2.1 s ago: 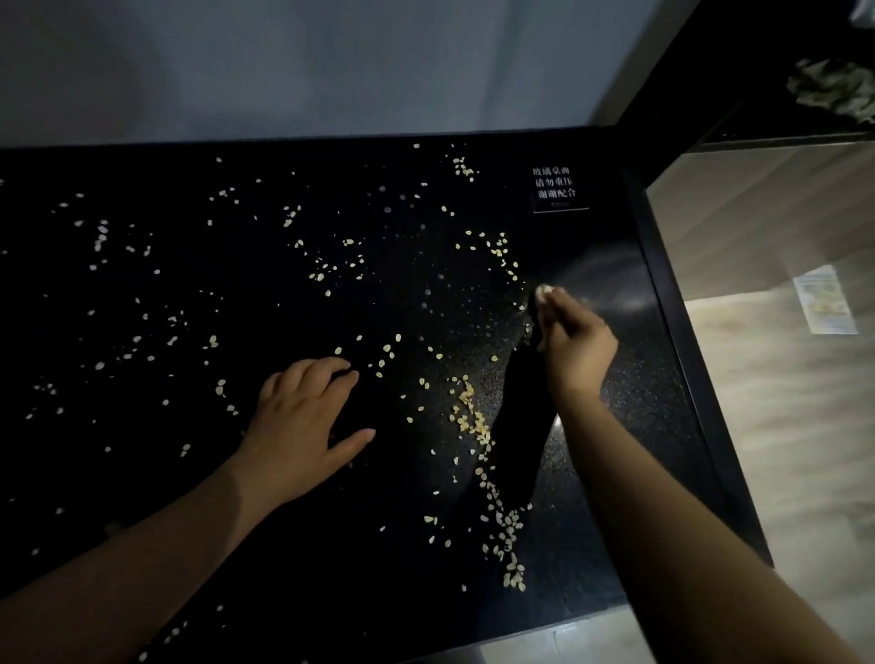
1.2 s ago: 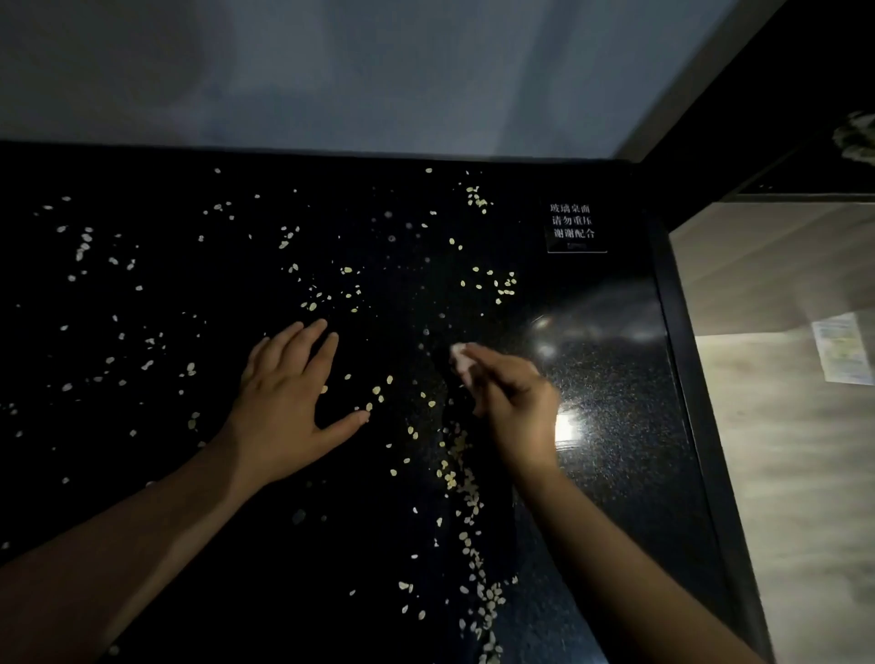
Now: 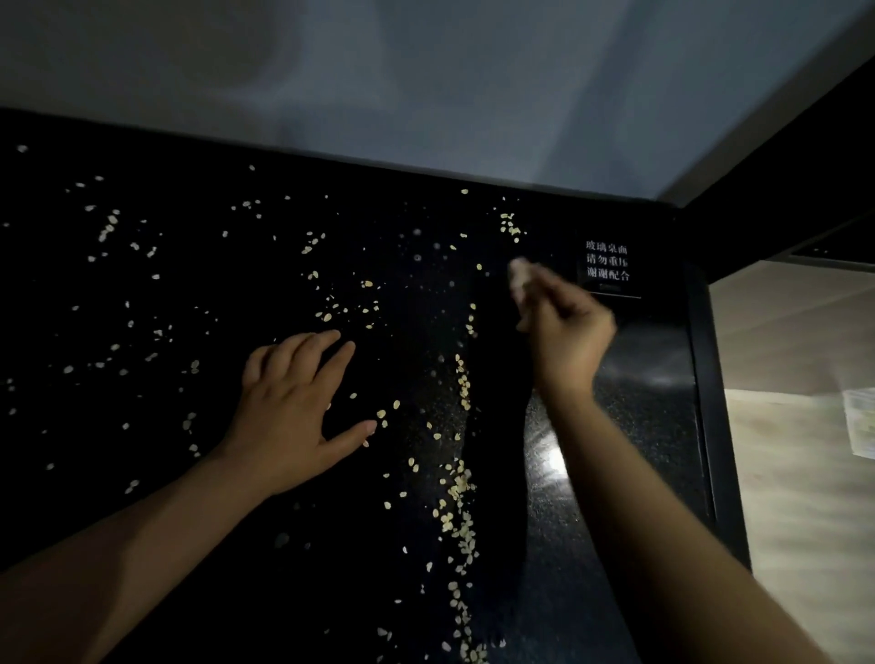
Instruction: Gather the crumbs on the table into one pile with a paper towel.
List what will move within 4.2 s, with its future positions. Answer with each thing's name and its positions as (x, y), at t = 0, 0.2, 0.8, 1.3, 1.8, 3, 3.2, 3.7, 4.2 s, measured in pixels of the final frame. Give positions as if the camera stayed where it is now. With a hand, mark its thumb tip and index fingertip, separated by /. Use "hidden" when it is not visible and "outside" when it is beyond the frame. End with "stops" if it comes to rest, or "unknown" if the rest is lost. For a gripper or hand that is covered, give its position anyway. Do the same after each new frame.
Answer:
crumpled white paper towel: (520, 279) (557, 216) (539, 200) (486, 240) (432, 251) (381, 233) (391, 251) (389, 279) (425, 301)
oat flake crumbs: (459, 507) (459, 507) (459, 507) (459, 507) (465, 482) (448, 462) (448, 462) (449, 475) (454, 497)
left hand: (373, 422)/(344, 354) (374, 412)/(345, 350) (361, 359)/(333, 317) (348, 335)/(294, 281) (346, 338)/(298, 276) (340, 347)/(299, 277) stops
right hand: (518, 279)/(524, 264) (561, 205)/(563, 204) (542, 195)/(543, 190) (488, 243)/(490, 225) (439, 265)/(432, 247) (391, 247)/(385, 238) (410, 250)/(396, 241) (405, 291)/(393, 281) (437, 322)/(426, 309)

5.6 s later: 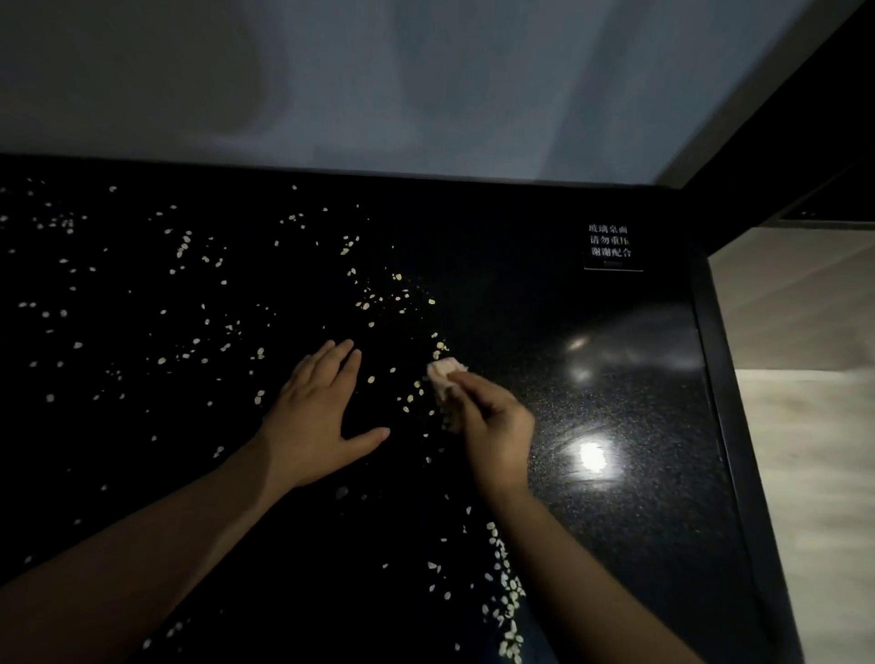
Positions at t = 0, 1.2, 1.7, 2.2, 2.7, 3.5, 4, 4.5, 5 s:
crumpled white paper towel: (444, 376) (442, 464) (469, 495) (553, 569) (570, 632) (537, 574) (492, 505) (438, 496) (381, 476)
oat flake crumbs: (502, 561) (437, 440) (438, 450) (449, 465) (444, 474) (444, 474) (444, 474) (444, 474) (397, 510)
left hand: (388, 429)/(357, 344) (368, 505)/(358, 388) (349, 552)/(355, 422) (338, 583)/(346, 443) (336, 581)/(346, 442) (335, 586)/(346, 443) (310, 534)/(323, 426) (278, 490)/(283, 382) (279, 508)/(288, 373)
right hand: (451, 391)/(447, 373) (453, 479)/(450, 457) (473, 521)/(479, 493) (538, 584)/(559, 566) (566, 643)/(580, 626) (523, 594)/(539, 571) (490, 527)/(500, 505) (442, 515)/(450, 492) (391, 492)/(392, 468)

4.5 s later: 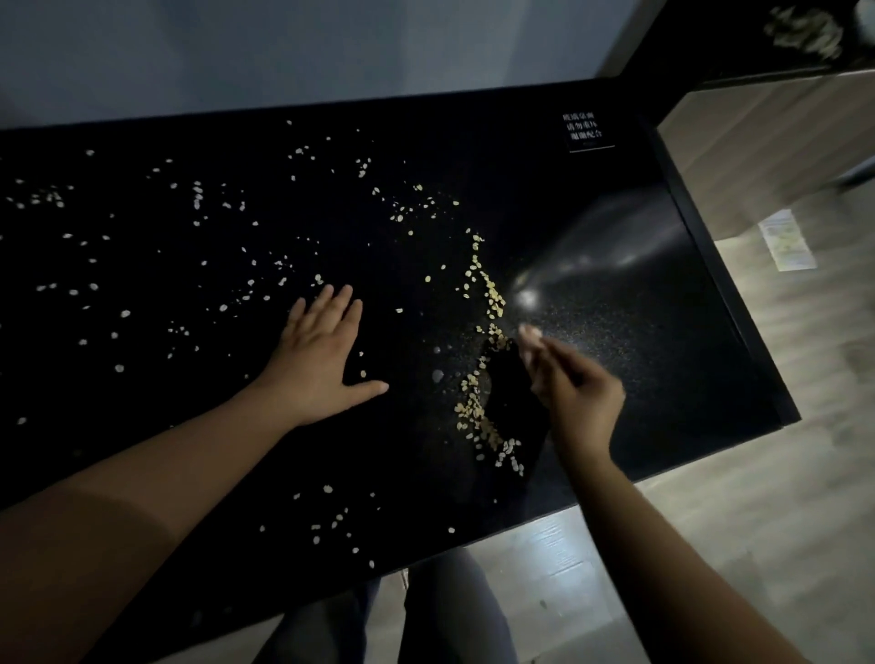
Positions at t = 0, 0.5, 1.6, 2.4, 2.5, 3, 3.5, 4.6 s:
crumpled white paper towel: (529, 341) (470, 347) (472, 248) (443, 229) (467, 187) (432, 211) (388, 228) (365, 167)
oat flake crumbs: (483, 370) (465, 399) (467, 404) (467, 404) (467, 404) (467, 404) (463, 379) (433, 298)
left hand: (389, 381)/(358, 292) (392, 398)/(355, 288) (394, 398)/(355, 287) (384, 343)/(323, 244) (382, 324)/(318, 236) (372, 275)/(318, 214) (370, 272)/(318, 216) (336, 250)/(303, 199)
right hand: (537, 354)/(539, 333) (483, 357)/(478, 337) (468, 272)/(471, 251) (451, 234)/(446, 215) (471, 189)/(469, 175) (445, 211)/(440, 194) (406, 228)/(395, 217) (372, 182)/(362, 163)

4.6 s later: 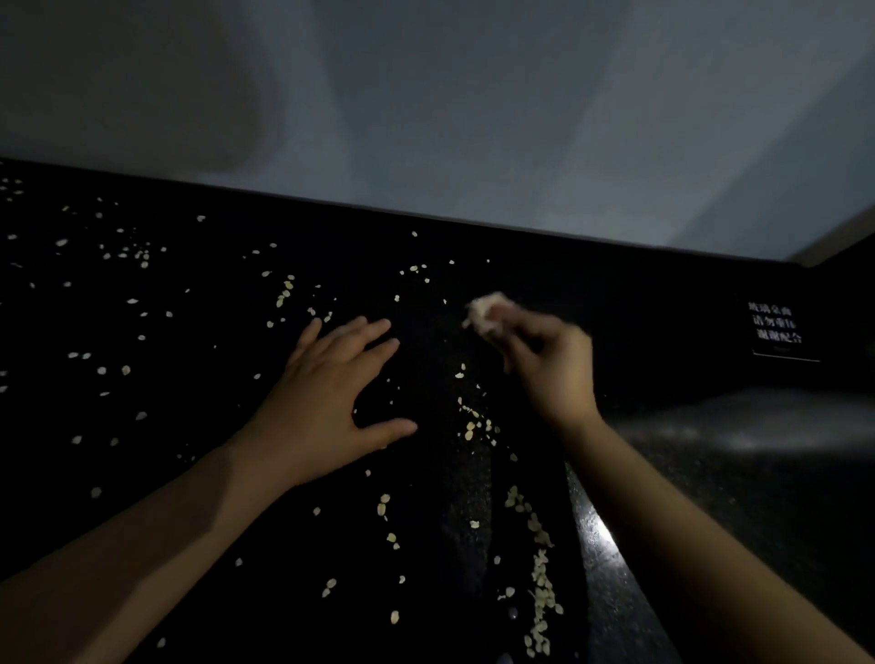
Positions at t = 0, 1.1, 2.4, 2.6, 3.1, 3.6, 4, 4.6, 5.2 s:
crumpled white paper towel: (487, 314) (452, 227) (411, 208) (396, 199) (361, 316) (367, 304) (379, 246) (398, 292) (490, 346)
left hand: (418, 427)/(400, 332) (371, 325)/(351, 258) (356, 316)/(348, 265) (340, 315)/(332, 269) (316, 323)/(307, 274) (307, 375)/(290, 297) (292, 383)/(281, 311) (270, 410)/(258, 329) (305, 525)/(292, 399)
right hand: (490, 333)/(485, 308) (451, 227)/(451, 229) (428, 209)/(420, 210) (399, 198)/(401, 197) (380, 306)/(370, 316) (387, 317)/(368, 309) (390, 249)/(381, 248) (410, 290)/(402, 283) (497, 350)/(494, 336)

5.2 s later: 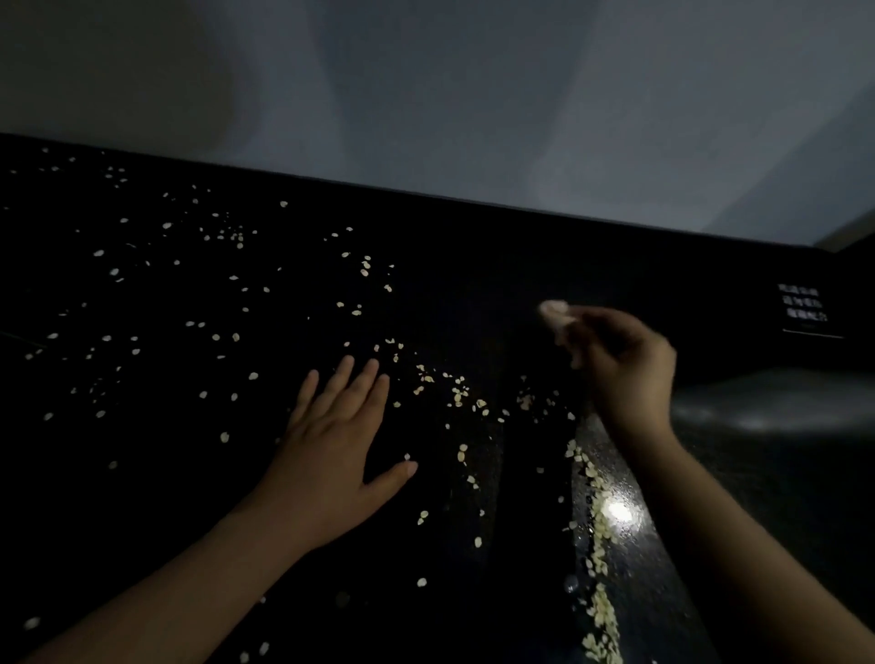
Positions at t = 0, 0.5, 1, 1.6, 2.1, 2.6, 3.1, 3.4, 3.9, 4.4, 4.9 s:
crumpled white paper towel: (556, 318) (522, 365) (518, 395) (532, 440) (575, 469) (626, 506) (671, 580) (544, 600) (652, 660) outside outside
oat flake crumbs: (599, 548) (599, 548) (609, 606) (611, 643) (603, 650) (586, 595) (550, 608) (512, 557) (521, 583) (523, 601) (523, 601)
left hand: (416, 460)/(386, 361) (430, 466)/(389, 371) (433, 465)/(388, 365) (425, 560)/(387, 426) (418, 559)/(386, 437) (413, 561)/(387, 437) (412, 558)/(386, 437) (424, 576)/(397, 454) outside/(377, 571) outside/(375, 571) outside/(378, 572)
right hand: (563, 321)/(560, 309) (538, 366)/(528, 358) (527, 412)/(520, 394) (536, 456)/(533, 437) (570, 493)/(576, 465) (620, 532)/(632, 504) (671, 599)/(678, 574) (562, 636)/(559, 604) outside/(648, 659) outside outside

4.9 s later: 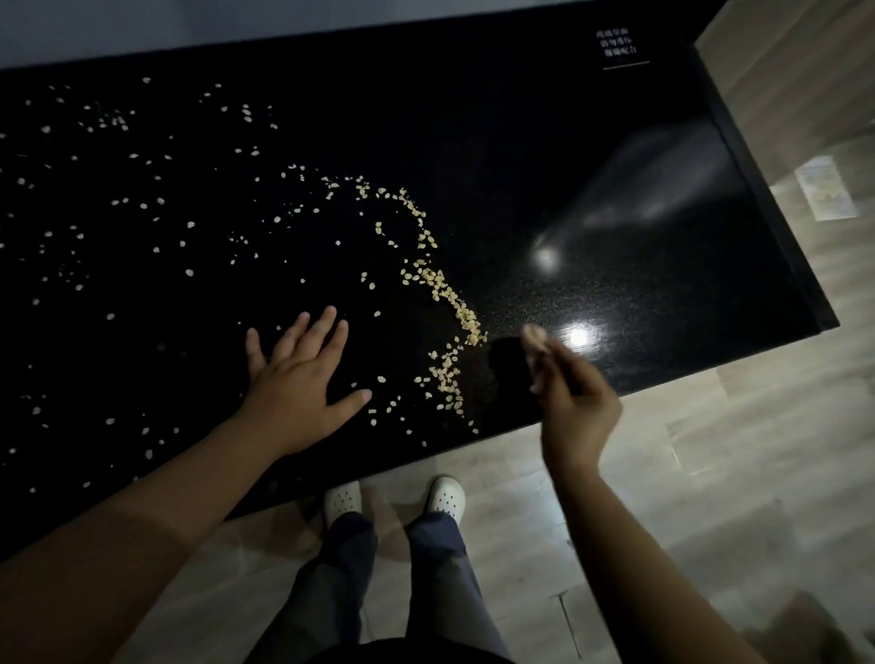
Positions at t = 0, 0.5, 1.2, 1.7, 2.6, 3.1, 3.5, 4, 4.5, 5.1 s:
crumpled white paper towel: (535, 344) (484, 380) (451, 326) (448, 290) (413, 248) (382, 245) (402, 202) (407, 167) (372, 143) (321, 133)
oat flake crumbs: (454, 315) (459, 315) (435, 289) (414, 355) (377, 334) (378, 337) (382, 341) (378, 333) stops
left hand: (371, 390)/(343, 315) (371, 387)/(343, 315) (340, 384)/(333, 316) (292, 353)/(277, 293) (279, 337)/(275, 291) (272, 306)/(240, 269) (275, 312)/(219, 260) (271, 311)/(218, 261) (251, 301)/(221, 264) (208, 274)/(179, 231)
right hand: (536, 355)/(544, 338) (482, 404)/(486, 379) (446, 352)/(450, 326) (445, 312)/(451, 285) (417, 253)/(419, 240) (391, 258)/(385, 237) (398, 224)/(401, 206) (407, 188)/(408, 170) (377, 154)/(377, 143) (320, 140)/(325, 130)

